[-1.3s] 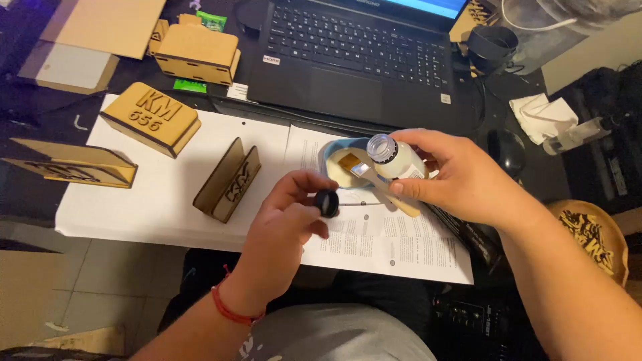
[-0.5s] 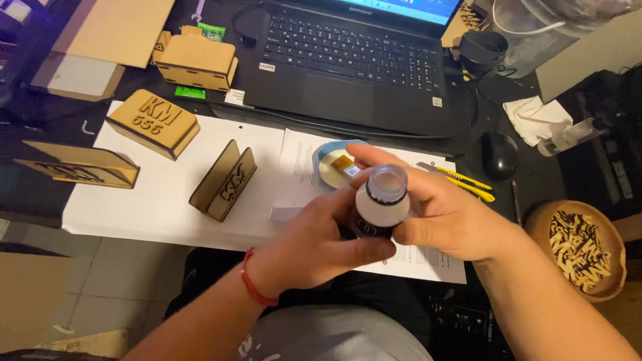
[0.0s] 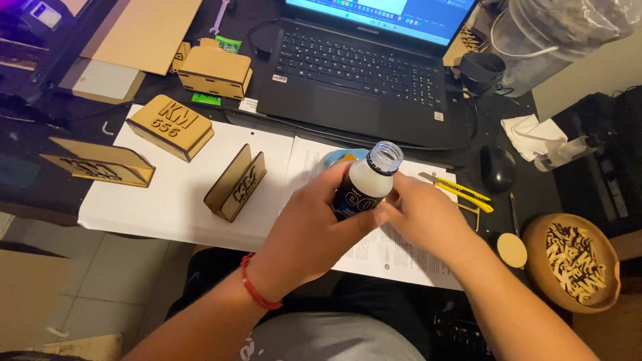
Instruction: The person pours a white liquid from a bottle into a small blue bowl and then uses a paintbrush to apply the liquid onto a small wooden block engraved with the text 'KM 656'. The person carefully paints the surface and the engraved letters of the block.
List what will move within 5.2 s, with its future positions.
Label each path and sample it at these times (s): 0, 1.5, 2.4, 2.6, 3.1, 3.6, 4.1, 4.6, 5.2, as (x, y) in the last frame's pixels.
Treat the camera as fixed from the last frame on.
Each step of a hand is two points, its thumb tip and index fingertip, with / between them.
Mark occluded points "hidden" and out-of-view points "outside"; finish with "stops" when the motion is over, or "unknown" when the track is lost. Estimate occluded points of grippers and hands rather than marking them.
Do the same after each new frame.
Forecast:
small white bottle with black label: (366, 183) (332, 167) (343, 175) (349, 177) (313, 190) (382, 238) (403, 258) (438, 279) (444, 316)
flat paintbrush with wooden handle: (349, 158) (396, 200) (432, 193) (421, 198) (466, 187) (449, 234) (493, 269) (584, 322) (547, 346)
left hand: (386, 211)/(378, 176) (350, 190)/(334, 152) (362, 198)/(356, 167) (368, 204)/(366, 174) (336, 219)/(322, 179) (407, 265)/(407, 215) (411, 325)/(393, 223) (390, 253)/(405, 222) outside
right hand: (382, 208)/(391, 201) (416, 222)/(384, 229) (445, 219)/(419, 214) (429, 215)/(406, 221) (442, 212)/(459, 223) (377, 267)/(404, 242) (396, 288)/(452, 282) (438, 333)/(509, 318) (421, 349)/(491, 336)

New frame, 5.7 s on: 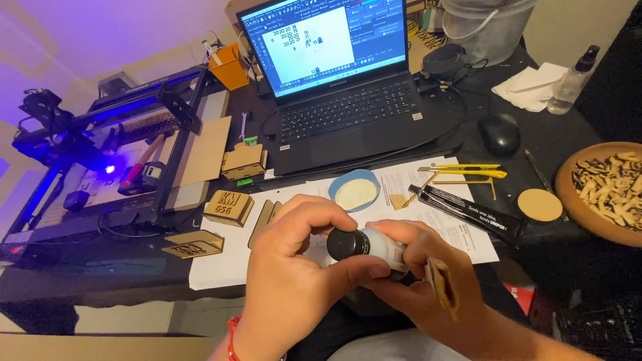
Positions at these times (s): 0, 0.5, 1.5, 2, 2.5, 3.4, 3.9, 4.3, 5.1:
small white bottle with black label: (379, 251) (379, 240) (376, 284) (288, 157) (241, 89) (253, 108) stops
black bottle cap: (345, 244) (347, 230) (349, 283) (271, 152) (230, 84) hidden hidden hidden hidden
flat paintbrush with wooden handle: (439, 284) (424, 264) (431, 270) (410, 247) (455, 222) (413, 180) (363, 169) (342, 175) (374, 160)
left hand: (385, 263)/(353, 232) (359, 251)/(352, 214) (352, 305)/(332, 293) (309, 275)/(315, 262) (227, 86)/(237, 77) (229, 95)/(232, 106) (317, 226)/(309, 202) (339, 213)/(319, 175) (274, 261)/(264, 247)
right hand: (371, 278)/(417, 276) (368, 269)/(417, 261) (377, 314)/(372, 284) (373, 273)/(381, 282) (437, 229)/(438, 228) (428, 189)/(433, 178) (366, 165)/(364, 165) (343, 168)/(346, 173) (376, 156)/(375, 151)

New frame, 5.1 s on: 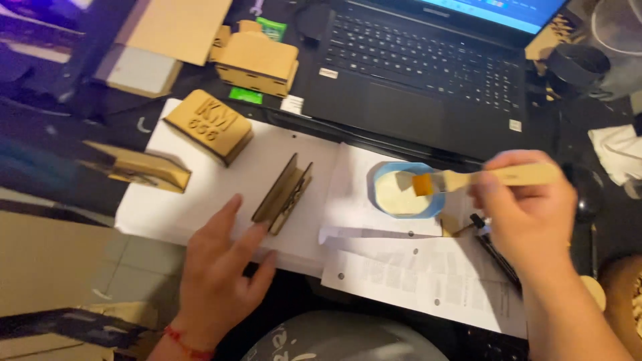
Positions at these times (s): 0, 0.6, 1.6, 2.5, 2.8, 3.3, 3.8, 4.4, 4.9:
flat paintbrush with wooden handle: (476, 179) (521, 241) outside outside outside outside outside outside outside
wooden KM 656 holder: (283, 195) (278, 211) outside outside outside outside outside outside outside
left hand: (272, 252)/(266, 228) (274, 258)/(268, 234) outside outside outside outside outside outside outside
right hand: (484, 176)/(489, 169) (570, 253)/(548, 224) outside outside outside outside outside outside outside

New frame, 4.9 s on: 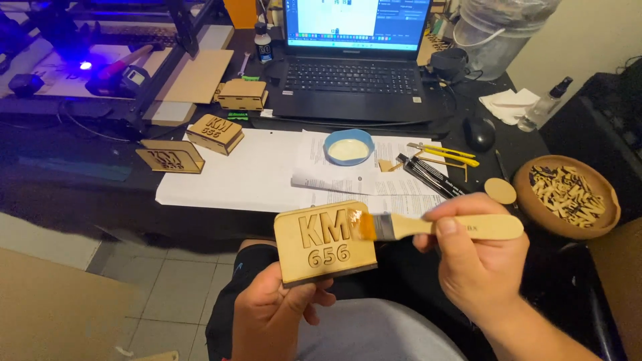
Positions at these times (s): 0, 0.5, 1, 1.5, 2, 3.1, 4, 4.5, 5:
flat paintbrush with wooden handle: (431, 228) (456, 212) (446, 230) (435, 246) (388, 258) (393, 271) (365, 211) (425, 182) (410, 185)
wooden KM 656 holder: (325, 243) (325, 244) (331, 246) (327, 242) (338, 242) (333, 239) (350, 310) (344, 317) (347, 318)
left hand: (309, 279)/(318, 261) (309, 281)/(318, 266) (317, 284)/(326, 271) (313, 277)/(324, 267) (321, 282)/(336, 276) (325, 282)/(316, 299) (295, 284)/(308, 285) (293, 286)/(292, 297) (294, 286)/(294, 299)
right hand: (442, 217)/(432, 217) (467, 200)/(459, 203) (457, 221)/(447, 215) (445, 237)/(436, 236) (399, 255)/(392, 246) (405, 284)/(392, 262) (359, 204)/(348, 203) (434, 160)/(409, 175) (416, 157)/(398, 171)

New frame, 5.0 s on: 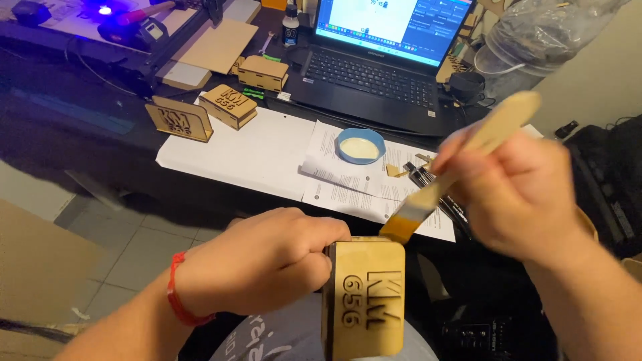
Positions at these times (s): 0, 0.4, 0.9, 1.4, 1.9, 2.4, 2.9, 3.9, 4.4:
flat paintbrush with wooden handle: (449, 178) (438, 182) (408, 274) (444, 331) (390, 351) (443, 242) (418, 252) (441, 238) (518, 328)
wooden KM 656 holder: (365, 298) (366, 303) (365, 294) (370, 294) (366, 275) (371, 281) (371, 285) (362, 276) (358, 228)
left hand: (316, 259)/(312, 272) (334, 260)/(312, 272) (326, 268)/(315, 268) (327, 268)/(318, 274) (324, 255)/(339, 257) (330, 250)/(327, 263) (326, 257)/(318, 267) (320, 245)/(315, 259) (311, 231)/(321, 231)
right hand: (464, 151)/(437, 164) (457, 153)/(426, 172) (414, 303)/(394, 278) (490, 360)/(469, 339) outside (454, 264)/(426, 248) (424, 271)/(401, 258) (450, 250)/(433, 245) outside/(543, 345)

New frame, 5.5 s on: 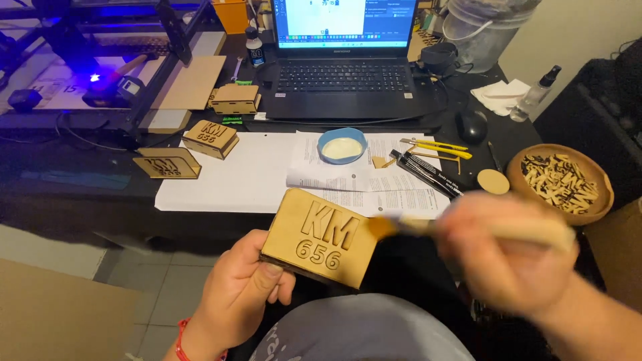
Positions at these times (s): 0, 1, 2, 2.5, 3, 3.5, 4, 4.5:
flat paintbrush with wooden handle: (451, 230) (401, 193) (417, 265) (412, 252) (417, 269) (407, 258) (417, 247) (405, 265)
wooden KM 656 holder: (321, 240) (336, 285) (331, 251) (329, 252) (327, 255) (328, 256) stops
left hand: (277, 262)/(293, 259) (285, 284)/(296, 294) (297, 280)/(313, 294) (295, 282)/(310, 289) (291, 286)/(306, 298) (293, 284)/(309, 305) (298, 289)/(310, 311) (300, 299)/(299, 310)
right hand: (457, 234)/(452, 245) (420, 179)/(395, 181) (419, 287)/(429, 258) (402, 258)/(410, 248) (405, 273)/(412, 271) (393, 266)/(404, 262) (407, 248)/(417, 244) (391, 280)/(402, 266)

